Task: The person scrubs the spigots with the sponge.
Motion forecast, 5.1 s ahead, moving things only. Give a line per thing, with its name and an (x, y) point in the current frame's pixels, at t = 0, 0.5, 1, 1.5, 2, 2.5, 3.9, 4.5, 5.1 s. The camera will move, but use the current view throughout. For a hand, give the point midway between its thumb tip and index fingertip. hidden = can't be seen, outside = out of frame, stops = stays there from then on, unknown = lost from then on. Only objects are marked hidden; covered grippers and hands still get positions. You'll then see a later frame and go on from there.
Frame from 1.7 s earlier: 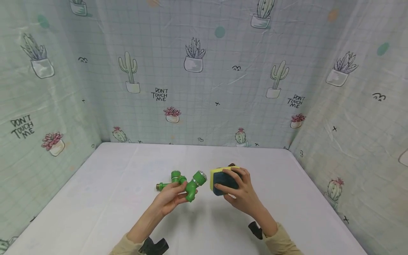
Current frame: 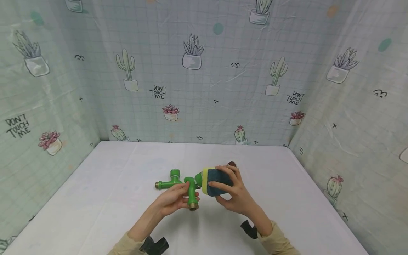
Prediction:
green spigot: (193, 188) (195, 204) (196, 196) (191, 204) (190, 195) (188, 188) (201, 181) (202, 181) (200, 178)
yellow and dark green sponge: (216, 181) (212, 186) (222, 175) (210, 182) (219, 175) (220, 176) (242, 176) (242, 177) (249, 181)
left hand: (193, 186) (198, 190) (197, 190) (197, 191) (193, 187) (190, 183) (199, 175) (200, 175) (210, 166)
right hand: (211, 191) (207, 193) (214, 183) (204, 190) (211, 183) (213, 184) (237, 182) (236, 183) (241, 185)

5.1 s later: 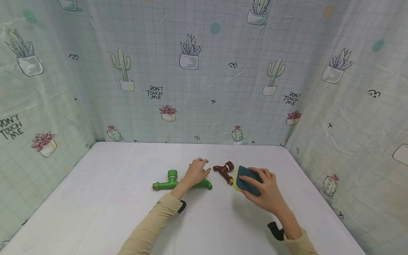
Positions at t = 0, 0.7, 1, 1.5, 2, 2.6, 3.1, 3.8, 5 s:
brown spigot: (224, 171) (226, 172) (225, 176) (226, 175) (213, 172) (203, 186) (199, 179) (193, 189) (193, 188)
yellow and dark green sponge: (247, 181) (254, 179) (254, 180) (253, 180) (233, 176) (219, 179) (211, 188) (211, 185) (210, 182)
left hand: (208, 166) (225, 178) (223, 178) (224, 177) (211, 177) (195, 174) (192, 171) (186, 176) (188, 174)
right hand: (239, 185) (247, 183) (246, 183) (246, 184) (227, 181) (212, 185) (203, 194) (206, 193) (205, 190)

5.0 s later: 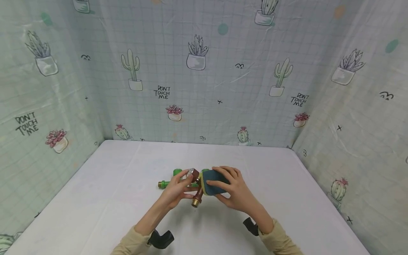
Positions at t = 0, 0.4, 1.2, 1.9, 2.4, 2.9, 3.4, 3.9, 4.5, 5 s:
brown spigot: (198, 186) (199, 179) (200, 180) (199, 184) (202, 180) (201, 177) (201, 177) (199, 194) (199, 190) (201, 192)
yellow and dark green sponge: (215, 182) (224, 175) (227, 171) (217, 177) (221, 173) (223, 182) (221, 185) (212, 200) (231, 180) (223, 179)
left hand: (193, 173) (189, 170) (188, 170) (192, 174) (191, 171) (189, 169) (194, 172) (201, 183) (195, 177) (200, 179)
right hand: (210, 190) (215, 182) (220, 174) (210, 180) (216, 177) (219, 182) (216, 190) (207, 207) (223, 185) (215, 182)

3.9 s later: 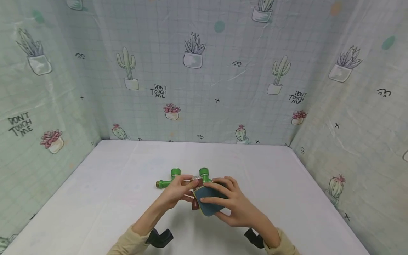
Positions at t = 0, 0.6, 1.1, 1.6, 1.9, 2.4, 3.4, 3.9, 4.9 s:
brown spigot: (196, 194) (197, 191) (199, 192) (198, 190) (200, 188) (196, 178) (193, 179) (189, 182) (187, 183)
yellow and dark green sponge: (210, 200) (229, 180) (221, 178) (215, 178) (219, 172) (215, 173) (211, 183) (223, 179) (224, 184)
left hand: (199, 183) (192, 177) (198, 179) (197, 177) (196, 175) (186, 166) (186, 168) (181, 165) (182, 169)
right hand: (205, 208) (220, 185) (213, 182) (207, 180) (213, 173) (211, 175) (203, 189) (215, 185) (222, 192)

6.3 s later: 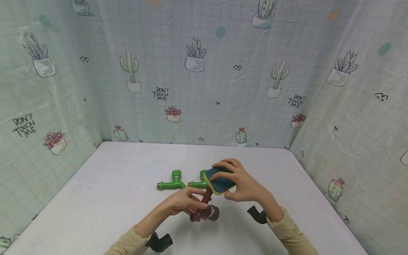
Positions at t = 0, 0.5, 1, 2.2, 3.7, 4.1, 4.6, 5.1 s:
brown spigot: (205, 207) (197, 198) (196, 194) (193, 180) (195, 181) (198, 186) (199, 192) (199, 193)
yellow and dark green sponge: (219, 181) (228, 182) (213, 182) (222, 186) (223, 174) (218, 180) (218, 181) (222, 179)
left hand: (207, 203) (197, 191) (196, 187) (186, 176) (193, 176) (197, 181) (199, 183) (200, 188)
right hand: (217, 187) (224, 189) (207, 185) (215, 196) (217, 181) (214, 186) (214, 188) (216, 183)

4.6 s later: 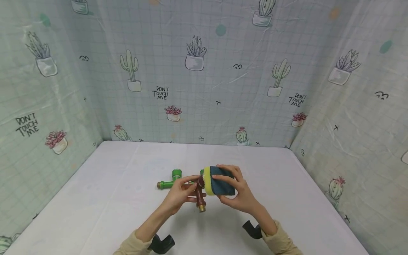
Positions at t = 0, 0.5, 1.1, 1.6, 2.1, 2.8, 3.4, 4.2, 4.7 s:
brown spigot: (200, 191) (200, 192) (198, 195) (197, 194) (189, 187) (184, 192) (188, 201) stops
yellow and dark green sponge: (218, 181) (222, 178) (218, 176) (217, 177) (232, 180) (241, 183) (239, 184) (237, 186) (236, 187)
left hand: (199, 182) (200, 187) (199, 189) (198, 188) (187, 183) (181, 181) (187, 191) (187, 183) (187, 181)
right hand: (214, 187) (216, 182) (212, 180) (212, 182) (226, 184) (235, 186) (232, 188) (230, 190) (230, 190)

